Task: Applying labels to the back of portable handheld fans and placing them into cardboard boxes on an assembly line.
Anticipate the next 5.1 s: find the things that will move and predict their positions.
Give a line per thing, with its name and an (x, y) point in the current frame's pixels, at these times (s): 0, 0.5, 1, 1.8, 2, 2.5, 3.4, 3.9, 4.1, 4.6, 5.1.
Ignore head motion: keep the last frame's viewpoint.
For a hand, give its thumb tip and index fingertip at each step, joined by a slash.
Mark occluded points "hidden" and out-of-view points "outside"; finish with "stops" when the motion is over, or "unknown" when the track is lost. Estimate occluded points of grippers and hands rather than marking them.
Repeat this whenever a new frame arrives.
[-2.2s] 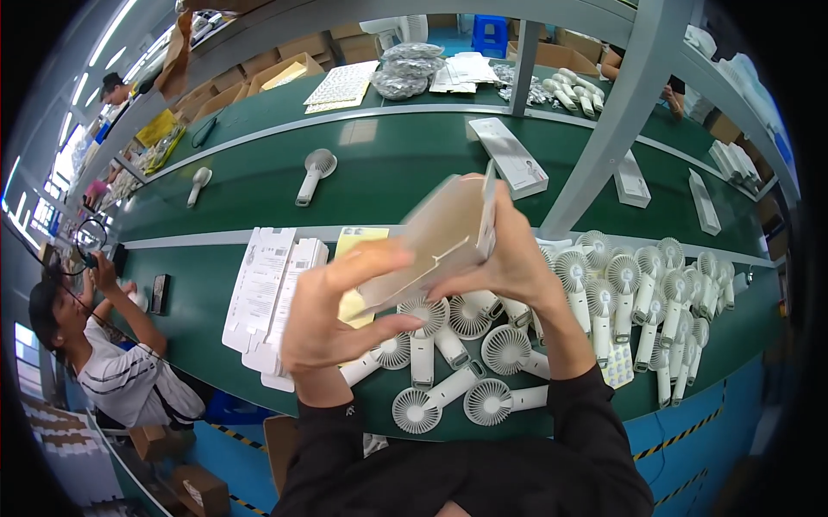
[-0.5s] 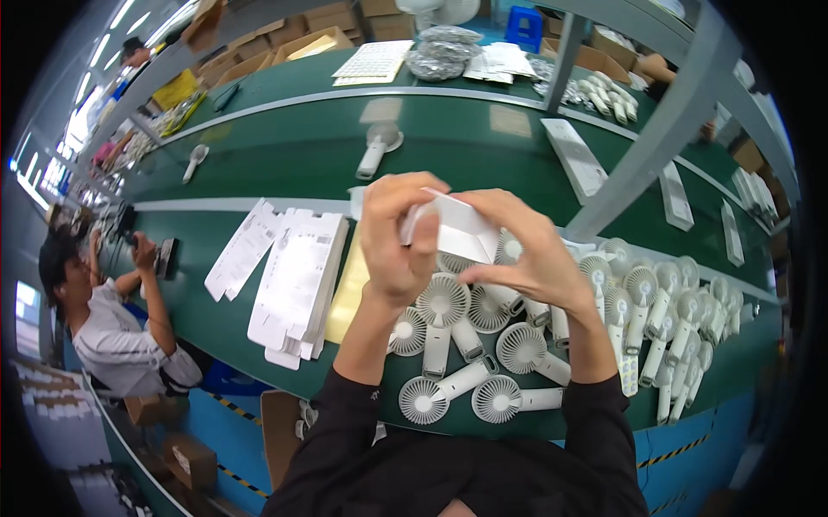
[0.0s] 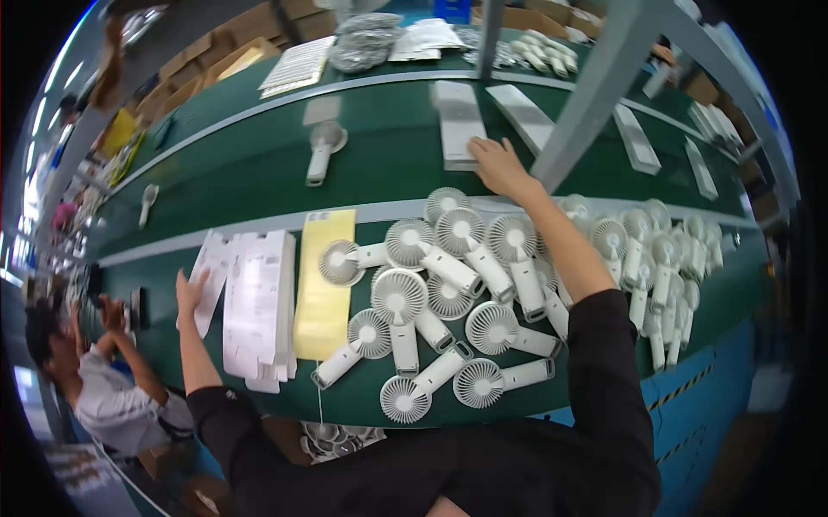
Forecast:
white cardboard fan box: (459, 125) (561, 141) stops
white cardboard fan box: (211, 278) (160, 238) (337, 183) (366, 207) (352, 240) (323, 255) (467, 114) (484, 138) stops
white cardboard fan box: (256, 308) (256, 308) (256, 308) (256, 308) (256, 308) (256, 308) (256, 308) (232, 266) (246, 270) (284, 210) (383, 192)
left hand: (212, 268)/(189, 262) (143, 241)/(135, 254) (329, 188)/(276, 157) (419, 236)/(365, 156) (390, 229)/(370, 168) (319, 223)/(339, 194) (272, 213)/(246, 200) (221, 245)/(199, 250) (227, 239)/(206, 236) (235, 207)/(216, 196) (353, 213)/(319, 167)
right hand: (484, 169)/(476, 144) (426, 156)/(428, 126) (390, 223)/(365, 184) (411, 248)/(436, 147) (439, 206)/(435, 162) (398, 258)/(400, 198) (483, 162)/(482, 128) (425, 199)/(423, 172) (404, 211)/(398, 185) (370, 250)/(361, 206) (433, 226)/(394, 186)

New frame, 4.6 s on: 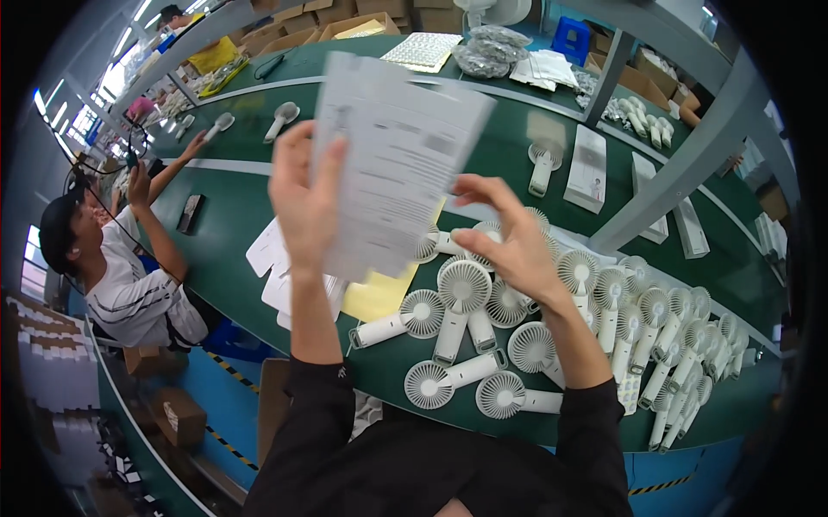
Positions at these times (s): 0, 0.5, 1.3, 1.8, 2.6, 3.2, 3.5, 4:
white cardboard fan box: (388, 165) (499, 179) (533, 195) (511, 227) (508, 197) (486, 193) (540, 130) (515, 135)
white cardboard fan box: (268, 248) (268, 248) (268, 248) (268, 248) (268, 248) (268, 248) (268, 248) (297, 229)
white handheld fan: (542, 167) (542, 167) (542, 167) (542, 167) (542, 167) (542, 167) (542, 167) (611, 183)
left hand: (344, 144)/(325, 129) (467, 188)/(458, 135) (515, 271)/(483, 129) (497, 238)/(489, 163) (483, 181)/(499, 180) (483, 164)/(473, 139) (354, 147)/(335, 124) (290, 226)/(271, 222)
right hand: (460, 228)/(463, 188) (519, 228)/(502, 179) (513, 262)/(557, 172) (557, 260)/(551, 192) (535, 229)/(545, 192) (506, 213)/(515, 163) (559, 186)/(573, 164) (615, 202)/(621, 204)

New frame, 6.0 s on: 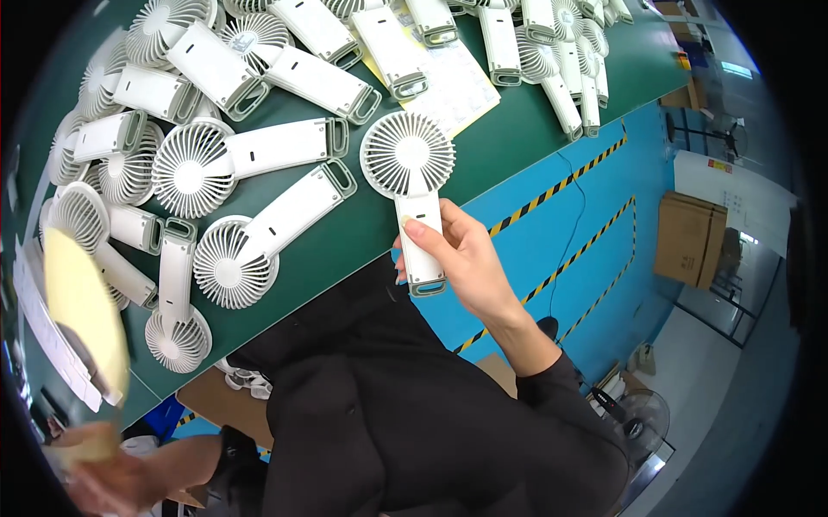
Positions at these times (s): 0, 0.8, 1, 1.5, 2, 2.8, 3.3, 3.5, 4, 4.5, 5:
nearly empty yellow label sheet: (87, 310) (290, 290) (274, 280) (260, 283) (408, 193) (311, 165) (349, 262) (360, 268) (364, 287) (380, 278) (295, 288)
white handheld fan: (413, 194) (405, 190) (420, 186) (445, 184) (318, 238) (433, 232) (411, 164) (404, 171) stops
right hand: (411, 222)/(400, 216) (401, 227)/(409, 213) (423, 215)/(422, 205) (473, 204)/(440, 203) (344, 293)/(342, 242) (411, 290)/(437, 242) (412, 214)/(437, 189) (414, 229)/(433, 197) (387, 244)/(387, 220) (397, 231)/(396, 212) (424, 151)/(430, 143)

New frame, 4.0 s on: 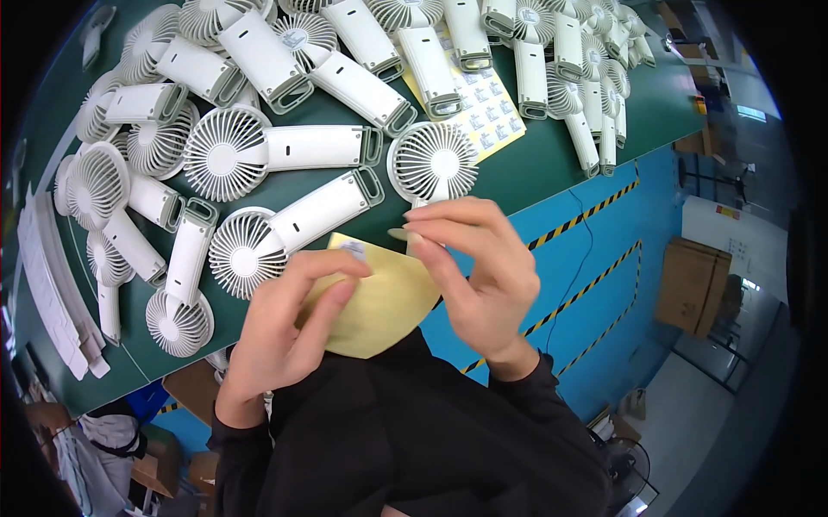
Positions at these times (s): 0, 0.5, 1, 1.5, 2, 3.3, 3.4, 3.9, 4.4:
nearly empty yellow label sheet: (375, 297) (393, 287) (311, 283) (305, 281) (312, 282) (104, 277) (105, 282) (130, 294) (109, 286)
white handheld fan: (96, 34) (96, 34) (96, 34) (96, 34) (96, 34) (96, 34) (96, 34) outside hidden
left hand: (343, 292)/(351, 250) (366, 278)/(385, 236) (264, 294)/(265, 256) (256, 293)/(254, 258) (264, 297)/(270, 261) (74, 275)/(72, 256) (65, 288)/(66, 268) (63, 283)/(62, 261) (57, 287)/(55, 260)
right hand: (408, 255)/(412, 230) (419, 244)/(421, 224) (451, 170)/(458, 162) (453, 171)/(460, 164) (448, 160)/(456, 125) (86, 60)/(123, 26) (89, 66)/(106, 54) outside unknown

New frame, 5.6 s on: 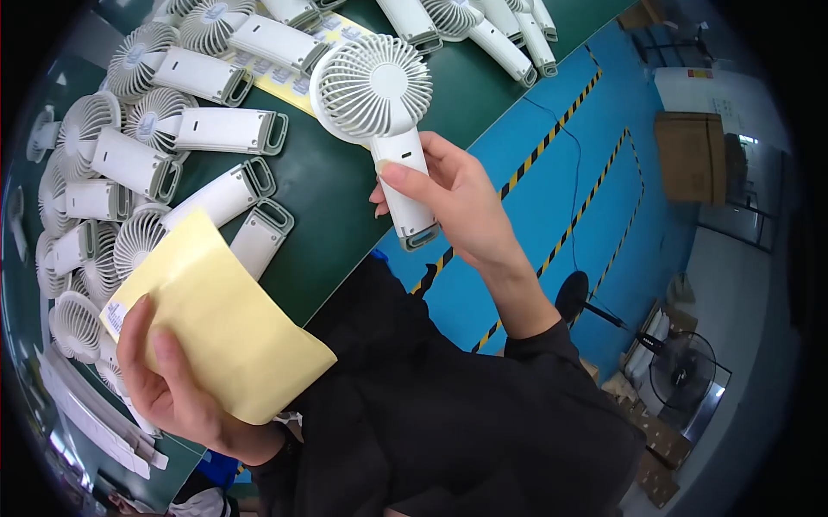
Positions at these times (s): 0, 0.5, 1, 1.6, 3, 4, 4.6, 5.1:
nearly empty yellow label sheet: (220, 323) (325, 282) (366, 296) (363, 316) (259, 392) (233, 380) (220, 373) (198, 376)
white handheld fan: (388, 129) (343, 164) (343, 164) (343, 164) (340, 167) (285, 7) hidden hidden
white handheld fan: (24, 275) (24, 275) (24, 275) (24, 275) (24, 275) (24, 275) (24, 275) (81, 54)
left hand: (157, 327)/(139, 298) (243, 304)/(194, 256) (292, 330)/(250, 293) (307, 313)/(289, 256) (199, 410)/(155, 387) (165, 448)/(155, 432) (167, 449)/(153, 435) (162, 478)/(128, 463)
right hand: (389, 165)/(378, 154) (296, 259)/(272, 224) (282, 262)/(260, 247) (305, 261)/(292, 243) (345, 135)/(351, 109) (364, 34)/outside unknown

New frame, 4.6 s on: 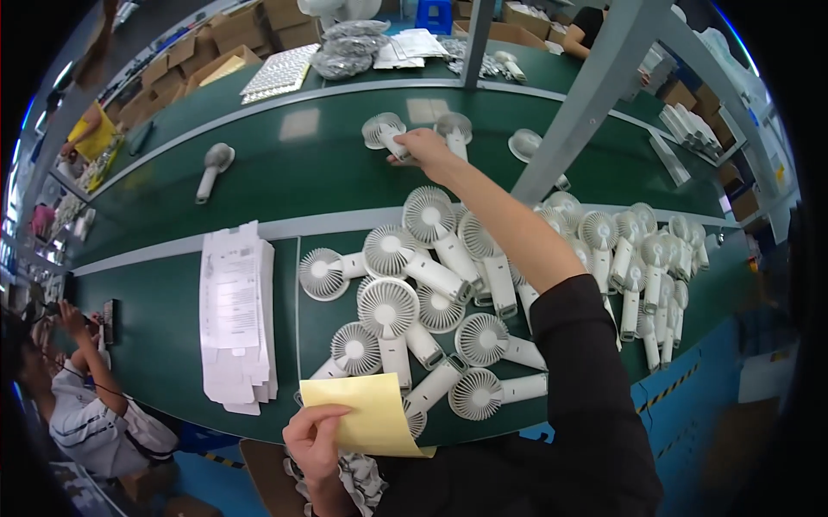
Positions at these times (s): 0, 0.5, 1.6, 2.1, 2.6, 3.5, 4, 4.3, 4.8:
nearly empty yellow label sheet: (365, 414) (339, 401) (349, 113) (348, 138) stops
white handheld fan: (389, 137) (371, 151) stops
white handheld fan: (454, 133) (447, 129) (580, 240) (572, 270) (562, 355) (559, 363) stops
full yellow label sheet: (596, 328) (596, 328) (596, 328) (596, 328) (596, 328) (596, 328) (594, 326) (607, 325) (629, 339)
left hand: (334, 423)/(336, 406) (292, 431)/(257, 389) (302, 153)/(279, 131) (288, 156)/(271, 156) (314, 182)/(286, 193) (548, 391)/(576, 361) (548, 379)/(573, 358) (588, 359)/(596, 338) (589, 316)/(603, 293)
right hand: (393, 135)/(398, 145) (441, 133)/(449, 137) (576, 284)/(588, 257) (561, 309)/(578, 289) (569, 368)/(580, 355) (581, 344)/(614, 331) (593, 335)/(616, 332) (610, 327)/(607, 339) (647, 328)/(639, 337)

